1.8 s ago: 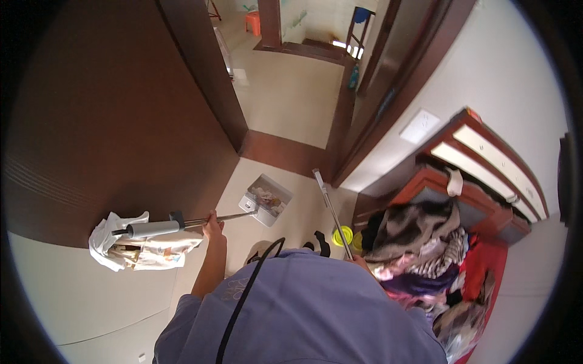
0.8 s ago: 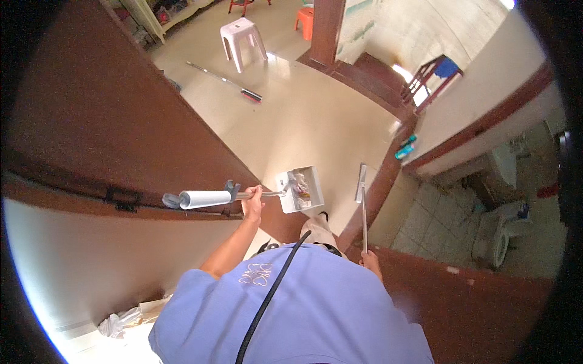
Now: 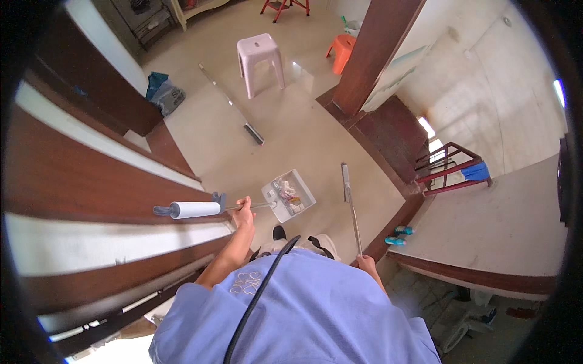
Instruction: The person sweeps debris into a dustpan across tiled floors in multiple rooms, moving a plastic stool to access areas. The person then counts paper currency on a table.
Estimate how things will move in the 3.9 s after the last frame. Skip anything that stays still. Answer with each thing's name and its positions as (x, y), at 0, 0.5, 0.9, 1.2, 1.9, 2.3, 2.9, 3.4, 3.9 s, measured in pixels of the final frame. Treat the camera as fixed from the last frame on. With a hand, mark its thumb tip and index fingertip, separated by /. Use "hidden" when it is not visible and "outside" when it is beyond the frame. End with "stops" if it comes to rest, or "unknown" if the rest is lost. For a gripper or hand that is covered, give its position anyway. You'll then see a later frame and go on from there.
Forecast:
long-handled grey dustpan: (289, 196) (287, 141) (296, 109) (302, 100) (312, 87) stops
grey broom with steel handle: (353, 217) (361, 149) (357, 117) (352, 101) (353, 88) (349, 85) (326, 73) (317, 71) (305, 57)
pink plastic stool: (260, 62) (260, 62) (260, 62) (260, 62) (260, 62) (260, 62) (260, 67) (249, 69) (264, 24)
left hand: (249, 197)/(249, 201) (256, 128)/(256, 132) (276, 86)/(277, 89) (287, 73)/(286, 74) (313, 64)/(314, 65) (326, 60)/(322, 58) (270, 58)/(260, 60) (258, 61)/(248, 64) (273, 19)/(267, 21)
right hand: (357, 256)/(357, 261) (373, 178)/(375, 185) (374, 140)/(377, 147) (369, 123)/(371, 130) (373, 104)/(376, 109) (369, 97)/(371, 101) (329, 71)/(331, 74) (318, 68)/(319, 72) (307, 54)/(306, 57)

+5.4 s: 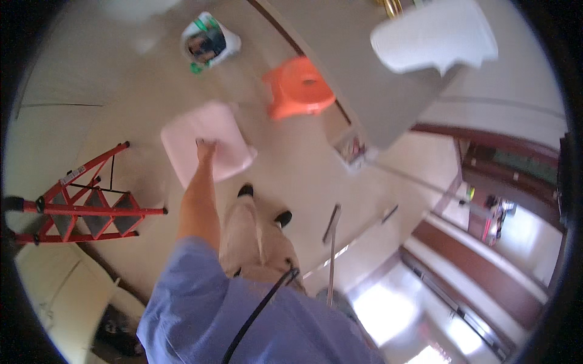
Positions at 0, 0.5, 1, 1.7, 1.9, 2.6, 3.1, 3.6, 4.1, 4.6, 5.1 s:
grey broom with steel handle: (332, 268) (296, 214) (314, 255) (357, 248) (334, 250) (287, 302) (280, 319) (328, 311) (330, 307) (322, 294) (325, 296)
pink plastic stool: (208, 146) (249, 168) stops
long floor brush with red tip: (344, 248) (344, 248) (344, 248) (344, 248) (344, 248) (344, 248) (344, 248) (344, 248) (344, 248) (335, 245) (333, 244)
left hand: (205, 144)/(196, 142) (219, 187)/(217, 182) (221, 213)/(220, 208) (247, 217)/(246, 212) (243, 195)/(243, 189) (285, 196)/(283, 192) (301, 242)/(301, 236) (324, 266)/(326, 260) (324, 280)/(328, 276) (315, 257)/(316, 256) (315, 259)/(315, 259)
right hand: (342, 280)/(341, 280) (308, 267)/(308, 263) (311, 288)/(308, 288) (341, 271)/(345, 266) (316, 275)/(322, 269) (253, 315)/(257, 314) (250, 327)/(253, 326) (303, 324)/(303, 320) (309, 320)/(310, 320) (299, 310)/(300, 310) (302, 315)/(301, 315)

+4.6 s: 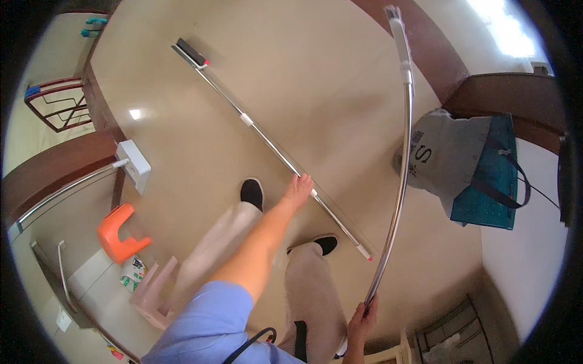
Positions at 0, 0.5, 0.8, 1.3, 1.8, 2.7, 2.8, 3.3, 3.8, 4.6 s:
grey broom with steel handle: (402, 196) (410, 190) (486, 198) hidden hidden (442, 40) (446, 4) (512, 35) (479, 107) outside
long floor brush with red tip: (277, 151) (275, 155) (277, 160) (193, 40) hidden hidden hidden hidden hidden hidden
left hand: (305, 191)/(309, 184) (311, 191)/(311, 190) (305, 189)/(306, 190) (197, 40)/(203, 33) unknown
right hand: (363, 305)/(375, 294) (371, 313)/(384, 302) outside/(415, 351) unknown

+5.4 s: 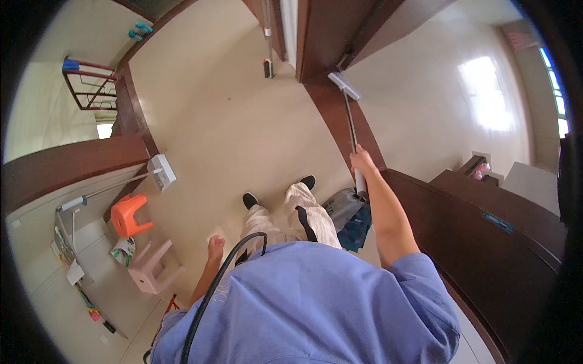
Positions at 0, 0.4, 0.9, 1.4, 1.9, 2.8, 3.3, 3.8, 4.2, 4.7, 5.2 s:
long-handled grey dustpan: (161, 172) (161, 172) (161, 172) (161, 172) (161, 172) (161, 172) (161, 172) (159, 174) (159, 174) (160, 183) (208, 233)
grey broom with steel handle: (352, 126) (292, 174) (233, 129) (257, 208) (363, 184) (245, 248) (222, 194) (176, 170) (145, 121) (150, 152) (177, 189)
left hand: (224, 240)/(219, 236) (222, 232)/(218, 229) (219, 269)/(218, 268) (197, 228)/(197, 225) (206, 272)/(205, 270) (222, 290)/(222, 288) (178, 263)/(177, 260) (101, 185)/(98, 195) (100, 186)/(102, 191) (112, 241)/(114, 241) (174, 300)/(179, 301)
right hand: (350, 159)/(353, 152) (329, 208)/(327, 196) (250, 151)/(250, 139) (298, 249)/(296, 231) (358, 198)/(359, 199) (271, 278)/(271, 262) (238, 221)/(239, 211) (205, 183)/(205, 169) (161, 123)/(162, 121) (164, 148)/(161, 145) (192, 173)/(186, 171)

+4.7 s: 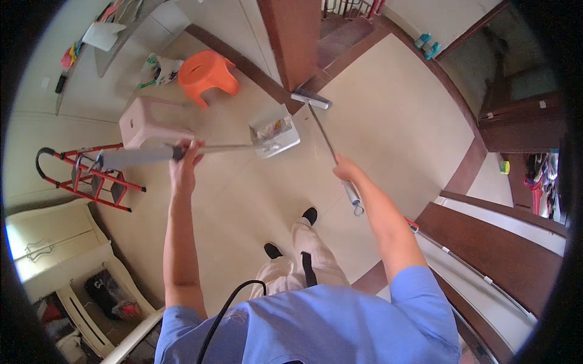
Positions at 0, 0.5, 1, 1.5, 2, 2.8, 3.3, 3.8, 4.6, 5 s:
long-handled grey dustpan: (274, 133) (239, 215) (228, 244) (235, 244) (240, 241) (240, 244) (250, 244) (248, 242) (249, 234) (247, 230)
grey broom with steel handle: (325, 138) (292, 199) (262, 169) (221, 171) (198, 175) (172, 215) (179, 174) (192, 180) (207, 148) (191, 171)
left hand: (195, 143)/(195, 145) (180, 284)/(181, 287) (196, 303)/(199, 305) (215, 316)/(212, 314) (216, 318)/(215, 318) (203, 298)/(201, 299) (214, 294)/(212, 296) (216, 300)/(215, 301) (233, 301)/(231, 302) (235, 296)/(234, 298)
right hand: (338, 167)/(337, 154) (323, 228)/(319, 210) (291, 193)/(285, 177) (260, 166)/(249, 161) (220, 158)/(211, 160) (182, 190)/(187, 187) (184, 144)/(186, 143) (191, 139)/(194, 139) (219, 119)/(220, 116) (220, 148)/(209, 146)

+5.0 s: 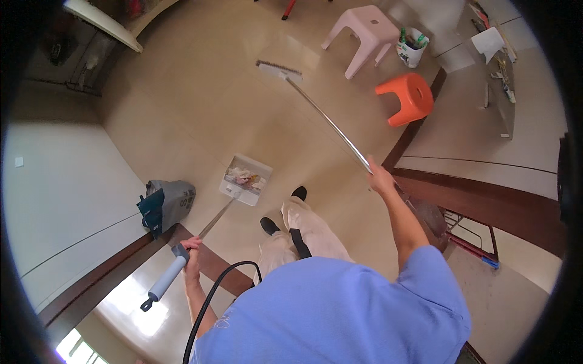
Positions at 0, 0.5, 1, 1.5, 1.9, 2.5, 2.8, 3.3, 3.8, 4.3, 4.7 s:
long-handled grey dustpan: (245, 179) (245, 190) (245, 204) (240, 211) (238, 213) (239, 216) (238, 217) (246, 211) (252, 214) (248, 214) (247, 218)
grey broom with steel handle: (332, 126) (311, 140) (338, 199) (301, 230) (293, 220) (302, 215) (298, 241) (291, 168) (331, 218) (322, 222) (311, 246)
left hand: (196, 245)/(195, 247) (194, 241)/(194, 243) (193, 231)/(194, 232) (195, 229)/(197, 228) (197, 226)/(199, 224) (196, 225)/(198, 222) (197, 222)/(199, 221) (191, 236)/(192, 235) (191, 238)/(192, 237) (192, 233)/(192, 232) (193, 232)/(193, 232)
right hand: (370, 172)/(370, 156) (345, 171)/(338, 156) (357, 248)/(359, 232) (294, 252)/(298, 246) (297, 250)/(307, 235) (310, 246)/(310, 232) (321, 274)/(318, 258) (317, 203)/(313, 185) (362, 254)/(357, 236) (325, 249)/(325, 238) (335, 285)/(332, 266)

